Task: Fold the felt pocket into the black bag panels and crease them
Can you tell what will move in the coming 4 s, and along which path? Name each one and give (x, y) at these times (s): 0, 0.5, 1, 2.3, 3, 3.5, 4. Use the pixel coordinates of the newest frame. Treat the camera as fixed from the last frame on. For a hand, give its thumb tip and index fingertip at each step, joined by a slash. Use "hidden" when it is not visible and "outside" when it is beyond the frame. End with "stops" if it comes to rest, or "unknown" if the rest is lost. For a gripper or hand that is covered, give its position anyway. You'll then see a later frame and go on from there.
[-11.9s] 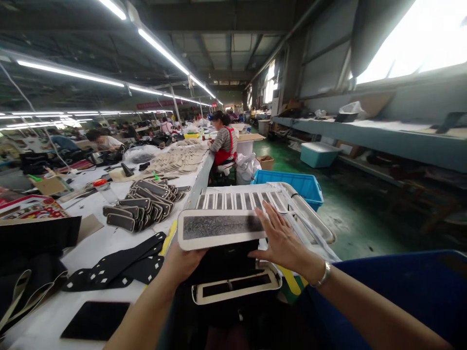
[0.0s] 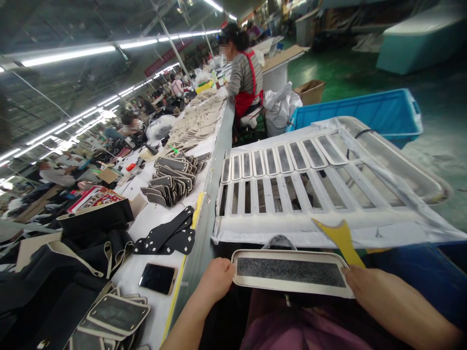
black bag with cream lining: (287, 296) (287, 297) (287, 298) (277, 257) (276, 254) (281, 297) (283, 293)
gray felt panel with cream border: (290, 271) (290, 272) (290, 272) (277, 273) (277, 272) (282, 274) (280, 270)
left hand: (235, 263)/(232, 280) (233, 259)/(229, 268) (236, 260)/(229, 267) (309, 294)/(323, 280) (318, 304)/(324, 279) (237, 259)/(235, 243) (239, 259)/(240, 245)

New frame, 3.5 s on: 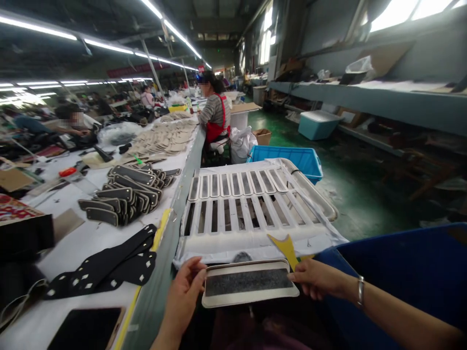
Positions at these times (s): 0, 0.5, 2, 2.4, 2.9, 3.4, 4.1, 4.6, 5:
black bag with cream lining: (250, 305) (250, 303) (235, 274) (261, 264) (248, 262) (241, 263) (241, 297) (241, 293) (243, 293)
gray felt panel with cream border: (250, 283) (247, 281) (252, 290) (253, 284) (253, 285) (251, 284) (243, 277) (243, 274) (244, 273)
left hand: (211, 273)/(208, 258) (211, 275)/(210, 262) (270, 281)/(278, 266) (256, 271)/(270, 267) (248, 278)/(262, 268) (229, 282)/(247, 267) (201, 279)/(215, 268) (202, 282)/(212, 270) (203, 278)/(210, 267)
right hand: (286, 275)/(298, 284) (284, 273)/(289, 271) (284, 269)/(284, 267) (282, 268)/(275, 263) (263, 267)/(257, 272) (247, 269)/(243, 274) (221, 267)/(224, 276) (204, 260)/(210, 276) (209, 261)/(212, 274)

